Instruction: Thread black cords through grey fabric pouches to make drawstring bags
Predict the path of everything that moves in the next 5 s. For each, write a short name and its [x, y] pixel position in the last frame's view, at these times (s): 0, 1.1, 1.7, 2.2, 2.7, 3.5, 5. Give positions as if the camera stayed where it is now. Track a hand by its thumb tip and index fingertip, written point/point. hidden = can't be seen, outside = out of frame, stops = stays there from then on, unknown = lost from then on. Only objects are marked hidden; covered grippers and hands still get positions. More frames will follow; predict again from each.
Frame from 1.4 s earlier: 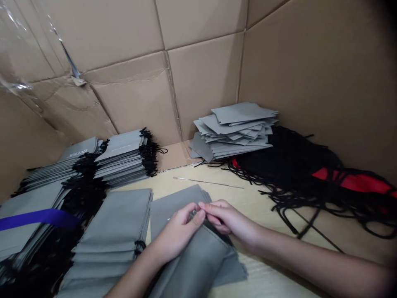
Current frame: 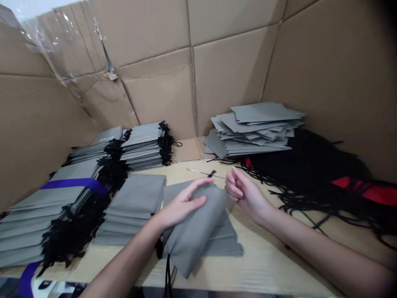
grey drawstring pouch: [194, 229] [146, 193] [148, 197] [156, 189] [152, 192] [148, 197] [180, 209]
left hand: [208, 198]/[213, 183] [139, 193]/[129, 185] [190, 197]/[199, 184] [182, 194]/[189, 190] [185, 194]/[183, 196] [181, 192]/[181, 201] [186, 186]/[185, 200]
right hand: [232, 168]/[234, 184] [168, 202]/[174, 213] [192, 189]/[197, 205] [201, 184]/[201, 194] [203, 183]/[201, 188] [207, 176]/[216, 194] [191, 181]/[189, 189]

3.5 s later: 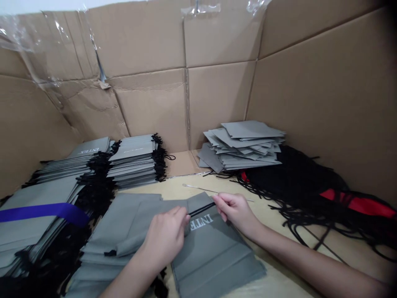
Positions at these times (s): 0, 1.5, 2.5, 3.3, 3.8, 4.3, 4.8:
grey drawstring pouch: [144, 225] [186, 239] [187, 252] [182, 269] [182, 264] [181, 259] [183, 260]
left hand: [184, 215]/[184, 226] [191, 209]/[191, 225] [197, 210]/[194, 224] [192, 232]/[187, 216] [193, 217]/[181, 208] [190, 215]/[182, 210] [186, 214]/[182, 211]
right hand: [212, 195]/[222, 214] [196, 202]/[193, 210] [193, 219]/[194, 218] [196, 229]/[195, 229] [194, 215]/[194, 217] [189, 214]/[191, 212] [192, 217]/[190, 217]

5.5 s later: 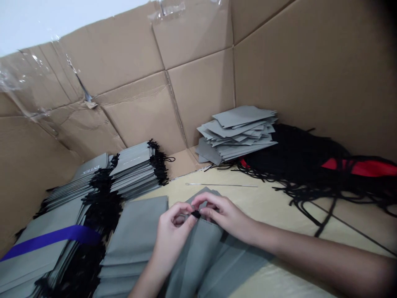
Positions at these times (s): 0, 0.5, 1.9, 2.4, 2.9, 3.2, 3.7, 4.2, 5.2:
grey drawstring pouch: [195, 258] [198, 263] [196, 268] [192, 270] [192, 264] [193, 263] [190, 263] [193, 261] [193, 260]
left hand: [198, 216]/[195, 214] [199, 221]/[202, 222] [205, 229]/[198, 206] [204, 225]/[196, 207] [198, 216]/[195, 207] [198, 219]/[194, 210] [201, 218]/[194, 220] [196, 218]/[203, 212] [201, 213]/[197, 221]
right hand: [200, 209]/[193, 209] [204, 216]/[202, 220] [196, 215]/[201, 222] [197, 210]/[203, 219] [199, 203]/[205, 215] [200, 203]/[201, 214] [197, 205]/[209, 216] [198, 201]/[210, 212] [199, 206]/[197, 210]

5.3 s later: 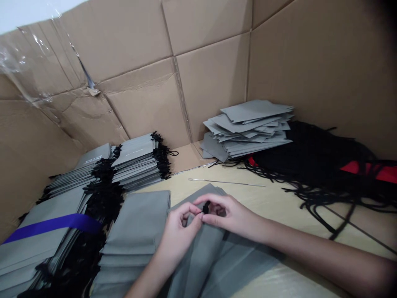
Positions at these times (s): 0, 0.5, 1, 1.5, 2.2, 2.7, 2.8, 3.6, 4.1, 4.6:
grey drawstring pouch: [196, 260] [196, 261] [194, 262] [197, 262] [196, 258] [198, 266] [198, 265] [203, 247] [203, 215] [201, 209]
left hand: [207, 213]/[202, 219] [205, 213]/[195, 224] [207, 215]/[203, 223] [207, 214]/[199, 224] [206, 214]/[195, 224] [208, 216]/[195, 227] [208, 218]/[196, 229] [209, 220]/[212, 224] [199, 213]/[192, 227] [192, 209]/[194, 214]
right hand: [202, 215]/[195, 205] [204, 217]/[204, 214] [206, 198]/[213, 221] [204, 206]/[218, 221] [206, 207]/[208, 213] [205, 224]/[211, 230] [206, 224]/[213, 230] [214, 180]/[221, 192] [219, 169]/[226, 181] [220, 169]/[217, 178]

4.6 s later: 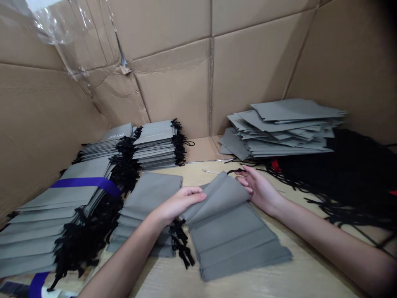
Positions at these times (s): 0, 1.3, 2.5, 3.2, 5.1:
grey drawstring pouch: [214, 199] [188, 203] [132, 163] [134, 174] [145, 189]
left hand: [207, 196]/[207, 201] [163, 173]/[169, 171] [130, 203]/[131, 193] [117, 186]/[117, 187] [362, 281]/[334, 254]
right hand: [241, 165]/[235, 173] [236, 175]/[235, 175] [233, 183]/[229, 185] [230, 188]/[226, 190] unknown

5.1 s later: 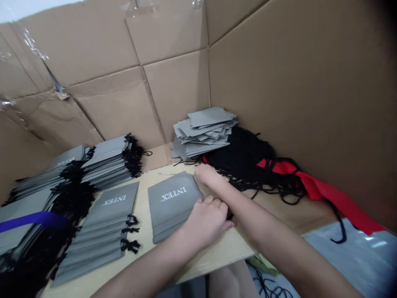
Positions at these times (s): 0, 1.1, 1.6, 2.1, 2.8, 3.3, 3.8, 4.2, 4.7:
long metal threading needle: hidden [166, 175] [167, 186] [165, 185] [162, 189] [161, 191] [161, 193] stops
black cord: [230, 214] [126, 234] [121, 232] [118, 232] [118, 233] [118, 233] [121, 234] [120, 235] [127, 234]
left hand: [234, 224]/[225, 213] [112, 184]/[116, 183] [117, 187]/[118, 182] [112, 186]/[114, 183] [115, 187]/[115, 183] [114, 187]/[111, 183] [115, 187]/[115, 182] [119, 186]/[120, 191] [121, 185]/[120, 191]

